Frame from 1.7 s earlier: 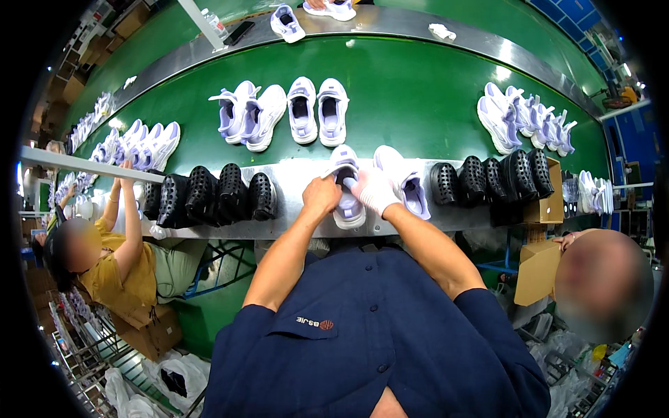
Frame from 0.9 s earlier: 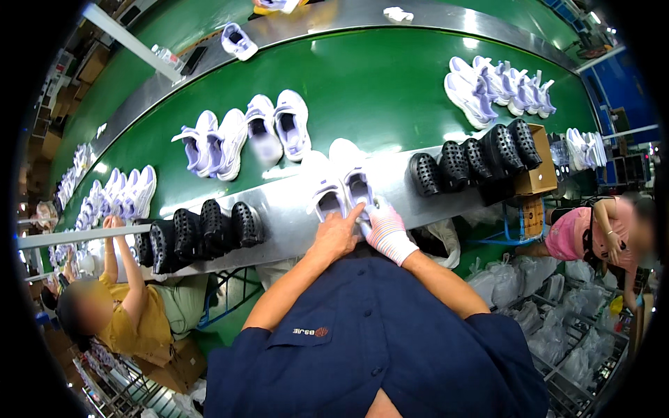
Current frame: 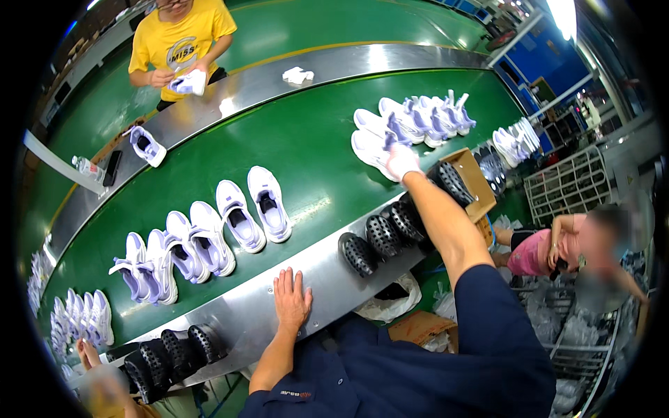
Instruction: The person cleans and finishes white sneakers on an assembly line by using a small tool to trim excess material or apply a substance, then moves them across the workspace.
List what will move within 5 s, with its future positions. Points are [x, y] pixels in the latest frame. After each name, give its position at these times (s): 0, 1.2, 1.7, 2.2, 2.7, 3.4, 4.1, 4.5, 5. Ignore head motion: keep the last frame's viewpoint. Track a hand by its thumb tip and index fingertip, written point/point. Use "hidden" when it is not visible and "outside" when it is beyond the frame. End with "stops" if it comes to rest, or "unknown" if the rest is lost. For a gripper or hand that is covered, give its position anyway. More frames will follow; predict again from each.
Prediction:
white and lavender sneaker: [374, 154] [301, 163] [256, 305] [271, 302] [269, 308] [269, 308] [253, 307] [243, 295] [243, 295]
white and lavender sneaker: [380, 129] [335, 150] [283, 293] [296, 291] [296, 291] [317, 279] [289, 288] [275, 294] [237, 323]
black perforated shoe insert: hidden hidden hidden [411, 215] [341, 319] [321, 278] hidden hidden hidden
left hand: [307, 292]/[298, 274] [306, 292]/[295, 271] [268, 320]/[244, 307] [286, 310]/[286, 302] [335, 317]/[317, 292] [316, 282]/[298, 252] [262, 318]/[244, 305] [243, 332]/[230, 323] [172, 389]/[167, 390]
right hand: [391, 158]/[391, 157] [330, 162]/[339, 161] [291, 317]/[292, 312] [417, 233]/[428, 226] [356, 333]/[366, 321] [330, 289]/[340, 277] [309, 293]/[308, 287] [297, 308]/[301, 301] [268, 341]/[270, 335]

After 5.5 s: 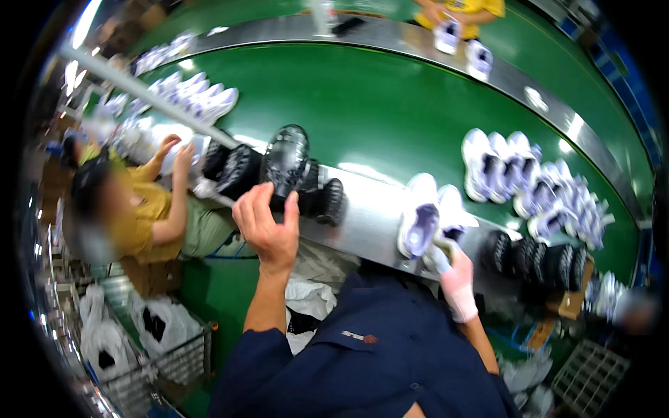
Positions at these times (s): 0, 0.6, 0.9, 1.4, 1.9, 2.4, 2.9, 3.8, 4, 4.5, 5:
white and lavender sneaker: [418, 215] [418, 215] [418, 215] [414, 215] [414, 216] [412, 210] [400, 196] [401, 134] stops
white and lavender sneaker: [448, 219] [469, 230] [469, 230] [469, 230] [469, 230] [450, 225] [438, 209] [434, 143] stops
white and lavender sneaker: [563, 182] [563, 182] [563, 182] [563, 182] [563, 182] [563, 182] [563, 182] [563, 182] [561, 185] [579, 156] [438, 219]
white and lavender sneaker: [575, 201] [575, 201] [575, 201] [575, 201] [575, 201] [575, 201] [575, 201] [575, 201] [572, 198] [594, 183] [491, 242]
black perforated shoe insert: [284, 162] [417, 257] [426, 256] [420, 223] [419, 222] [413, 217] [402, 208] [401, 131] stops
left hand: [297, 199]/[278, 187] [417, 233]/[418, 229] [421, 224]/[416, 217] [425, 218]/[422, 212] [413, 225]/[412, 198] [412, 227]/[406, 198] [418, 248]/[416, 236] [452, 246]/[458, 238] [451, 248]/[458, 240] [456, 245]/[462, 233] [420, 236]/[412, 207]
right hand: [430, 251]/[431, 242] [415, 275]/[432, 276] [424, 268]/[440, 275] [418, 241]/[423, 238] [434, 246]/[444, 234] [446, 244]/[452, 240] [439, 239]/[443, 235] [567, 215]/[568, 211] [561, 216]/[561, 210] [581, 184]/[583, 185] [430, 267]/[435, 259]

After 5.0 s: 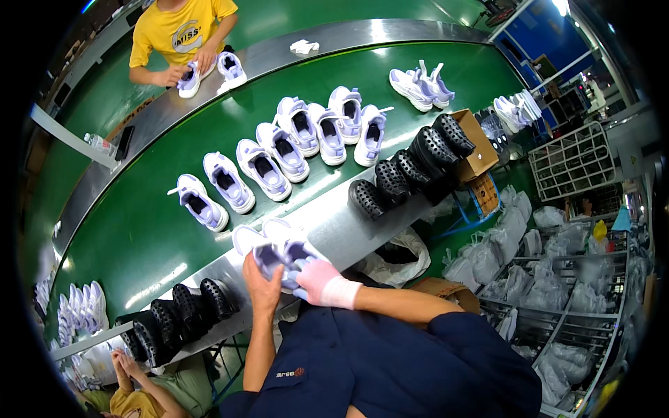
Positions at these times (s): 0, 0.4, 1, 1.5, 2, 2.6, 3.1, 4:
white and lavender sneaker: [260, 254] [266, 260] [266, 260] [266, 260] [266, 260] [281, 241] [295, 230] [295, 230]
white and lavender sneaker: [292, 247] [298, 246] [298, 246] [309, 243] [325, 231] [320, 230] [316, 234] [336, 218]
black perforated shoe insert: [412, 171] [414, 169] [345, 272] [326, 244] [331, 236] [331, 234] hidden hidden
black perforated shoe insert: hidden hidden hidden hidden hidden [155, 334] [155, 335] [323, 269]
left hand: [276, 267]/[251, 251] [251, 277]/[247, 268] [339, 256]/[326, 248] [313, 239]/[312, 237] [331, 245]/[305, 220] [316, 274]/[301, 268] [185, 322]/[165, 327] [312, 251]/[302, 245]
right hand: [300, 286]/[298, 275] [419, 186]/[433, 173] [362, 285]/[367, 272] [329, 257]/[339, 251] [339, 242]/[347, 233] [337, 235]/[345, 228] [339, 237]/[341, 233] [336, 288]/[346, 265]

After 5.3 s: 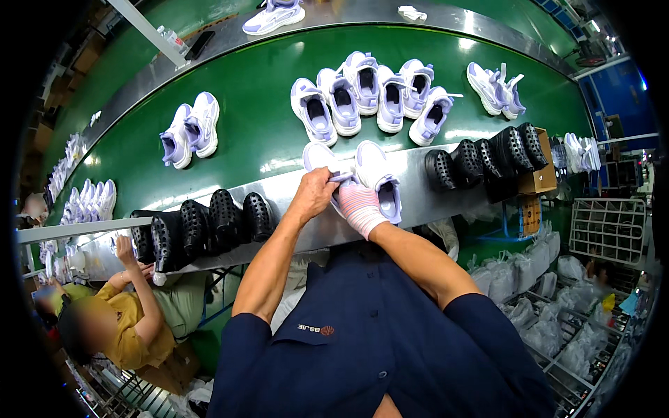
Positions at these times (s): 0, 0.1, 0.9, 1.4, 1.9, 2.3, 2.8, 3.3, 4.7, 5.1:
white and lavender sneaker: [431, 116] [431, 116] [431, 116] [431, 116] [431, 116] [431, 115] [422, 97] stops
white and lavender sneaker: [326, 175] [329, 179] [336, 186] [334, 191] [226, 111] [235, 133] stops
white and lavender sneaker: [378, 182] [378, 182] [378, 182] [371, 200] [262, 113] [265, 119] stops
white and lavender sneaker: [484, 89] [484, 89] [484, 89] [484, 89] [484, 89] [484, 89] [484, 89] [474, 87] [371, 191] [397, 167]
white and lavender sneaker: [509, 94] [509, 94] [509, 94] [509, 94] [509, 94] [509, 94] [509, 94] [491, 98] [440, 165] [440, 165]
black perforated shoe insert: hidden hidden hidden hidden hidden hidden hidden hidden [493, 160] [478, 197]
left hand: [337, 184]/[334, 178] [334, 187]/[330, 174] [346, 224]/[335, 200] [373, 236]/[362, 219] [260, 141]/[252, 132] [295, 149]/[295, 139] [394, 182]/[393, 165] [394, 187]/[394, 170] [372, 236]/[368, 231] [464, 221]/[477, 185]
right hand: [342, 196]/[346, 192] [342, 197]/[347, 188] [403, 195]/[409, 190] [386, 207]/[386, 197] [461, 178]/[459, 172] [408, 134]/[416, 136] [471, 92]/[475, 93] [486, 93]/[489, 93] [491, 179]/[505, 173] [492, 217]/[501, 194]

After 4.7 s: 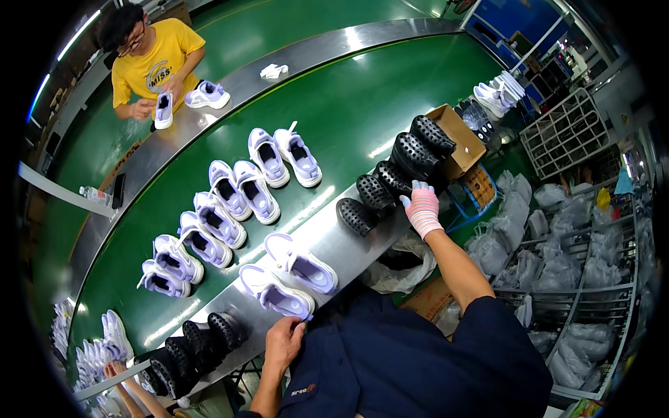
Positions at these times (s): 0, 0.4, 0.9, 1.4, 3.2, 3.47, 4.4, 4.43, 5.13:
white and lavender sneaker: [276, 292] [262, 282] [262, 282] [262, 282] [262, 282] [262, 282] [277, 257] [278, 260] [292, 259]
white and lavender sneaker: [301, 263] [301, 263] [299, 262] [311, 250] [313, 239] stops
black perforated shoe insert: [395, 179] [372, 249] [326, 285] [326, 250] hidden hidden hidden hidden hidden
black perforated shoe insert: hidden hidden hidden hidden [270, 290] [306, 293] [295, 266] [296, 269] hidden
left hand: [302, 325]/[298, 321] [363, 287]/[355, 250] [309, 274]/[288, 248] [316, 248]/[305, 227] [291, 316]/[267, 308] [301, 282]/[285, 269] [281, 254]/[277, 250] [281, 254]/[277, 250] [296, 257]/[294, 248]
right hand: [403, 199]/[415, 183] [401, 258]/[398, 230] [346, 298]/[362, 287] [333, 262]/[339, 249] [285, 293]/[275, 297] [312, 302]/[316, 294] [317, 278]/[323, 274] [319, 279]/[323, 274] [312, 270]/[311, 264]

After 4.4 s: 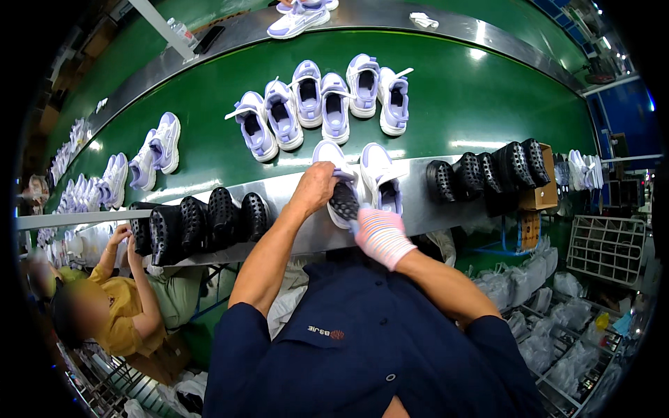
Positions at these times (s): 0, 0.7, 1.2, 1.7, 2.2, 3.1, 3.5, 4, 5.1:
white and lavender sneaker: [338, 182] [351, 188] [357, 187] [355, 196] [367, 187] [367, 210] [378, 213] [380, 222] [376, 190]
left hand: [335, 179]/[334, 173] [349, 191]/[352, 181] [348, 203]/[347, 187] [339, 209]/[331, 199] [368, 205]/[371, 191] [330, 232]/[325, 201] [328, 219]/[350, 189] [343, 222]/[367, 199] [353, 215]/[341, 200]
right hand: [361, 225]/[367, 223] [353, 212]/[356, 206] [362, 206]/[373, 203] [362, 211]/[354, 204] [378, 176]/[378, 170] [386, 223]/[383, 218] [381, 236]/[375, 228] [374, 232]/[381, 227] [385, 217]/[393, 205]

